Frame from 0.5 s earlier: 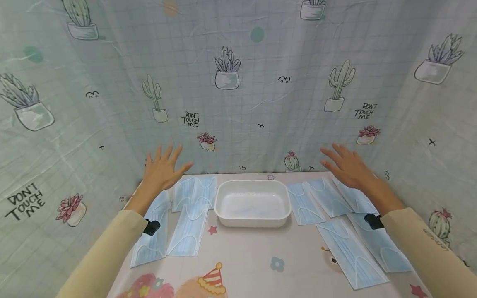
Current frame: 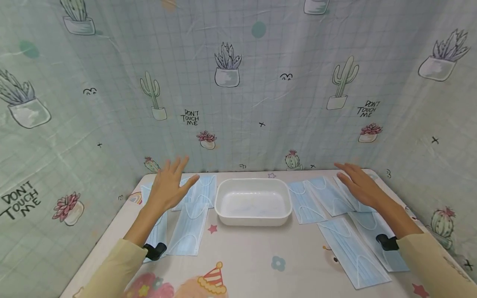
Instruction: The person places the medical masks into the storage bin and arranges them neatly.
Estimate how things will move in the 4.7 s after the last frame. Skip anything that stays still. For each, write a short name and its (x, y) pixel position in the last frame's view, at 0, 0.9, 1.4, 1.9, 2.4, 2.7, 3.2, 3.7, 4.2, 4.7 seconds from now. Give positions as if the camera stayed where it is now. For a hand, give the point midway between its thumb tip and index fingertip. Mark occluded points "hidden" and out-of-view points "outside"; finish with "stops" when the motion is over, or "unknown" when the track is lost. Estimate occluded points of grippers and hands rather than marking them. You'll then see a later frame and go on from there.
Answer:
light blue medical mask: (353, 199) (353, 199) (355, 194) (357, 193) (359, 191) (359, 188) (352, 179) (337, 170) (321, 170) (302, 171)
left hand: (190, 166) (210, 183) (218, 186) (221, 190) (222, 191) (221, 190) (220, 187) stops
right hand: (336, 170) (368, 184) (374, 196) unknown

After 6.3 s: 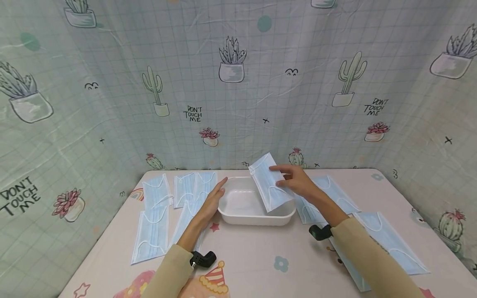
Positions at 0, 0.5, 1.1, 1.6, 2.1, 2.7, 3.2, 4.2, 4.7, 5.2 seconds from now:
light blue medical mask: (270, 182) (261, 186) (256, 194) (254, 198) (256, 200) (258, 202) stops
right hand: (272, 176) (262, 181) (254, 190) (253, 195) (255, 196) (256, 197) (256, 193) (255, 194) stops

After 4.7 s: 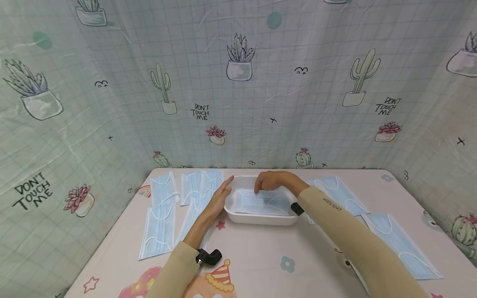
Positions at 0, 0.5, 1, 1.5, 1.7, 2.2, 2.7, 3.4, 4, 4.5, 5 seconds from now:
light blue medical mask: (400, 244) (400, 244) (400, 244) (400, 244) (400, 244) (400, 244) (400, 244) (400, 249) (400, 246) (395, 233) (385, 219)
right hand: (260, 191) (258, 192) (270, 184) (306, 184) (322, 188) (364, 202) (389, 216) (395, 221) (399, 216) (388, 208) (378, 200)

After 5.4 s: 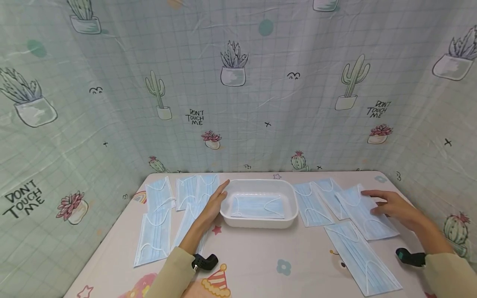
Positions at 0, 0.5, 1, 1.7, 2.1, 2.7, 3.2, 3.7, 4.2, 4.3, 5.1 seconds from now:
light blue medical mask: (367, 212) (364, 205) (365, 200) (360, 193) (355, 190) (342, 185) (326, 180) (311, 178) (297, 177) (294, 176) (275, 183)
right hand: (367, 203) (369, 197) (367, 188) (361, 182) (355, 180) (341, 173) (323, 169) (307, 168) (294, 167) (291, 168) (272, 173)

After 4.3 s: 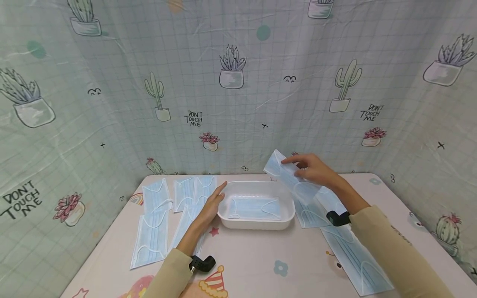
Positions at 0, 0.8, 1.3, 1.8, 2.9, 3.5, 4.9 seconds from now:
light blue medical mask: (291, 177) (273, 184) (264, 191) (259, 202) (256, 208) stops
right hand: (288, 169) (269, 175) (259, 181) (253, 192) (250, 200) stops

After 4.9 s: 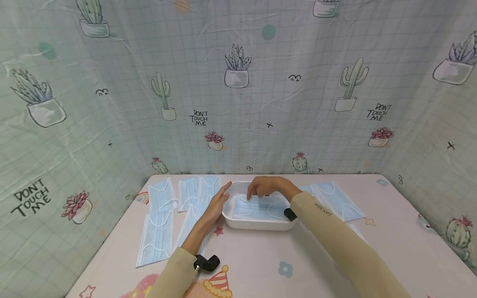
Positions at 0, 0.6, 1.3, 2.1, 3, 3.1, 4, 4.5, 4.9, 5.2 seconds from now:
right hand: (254, 198) (252, 198) (263, 186) (307, 185) (341, 190) (342, 190) (351, 199) (353, 205) (357, 206) (357, 204)

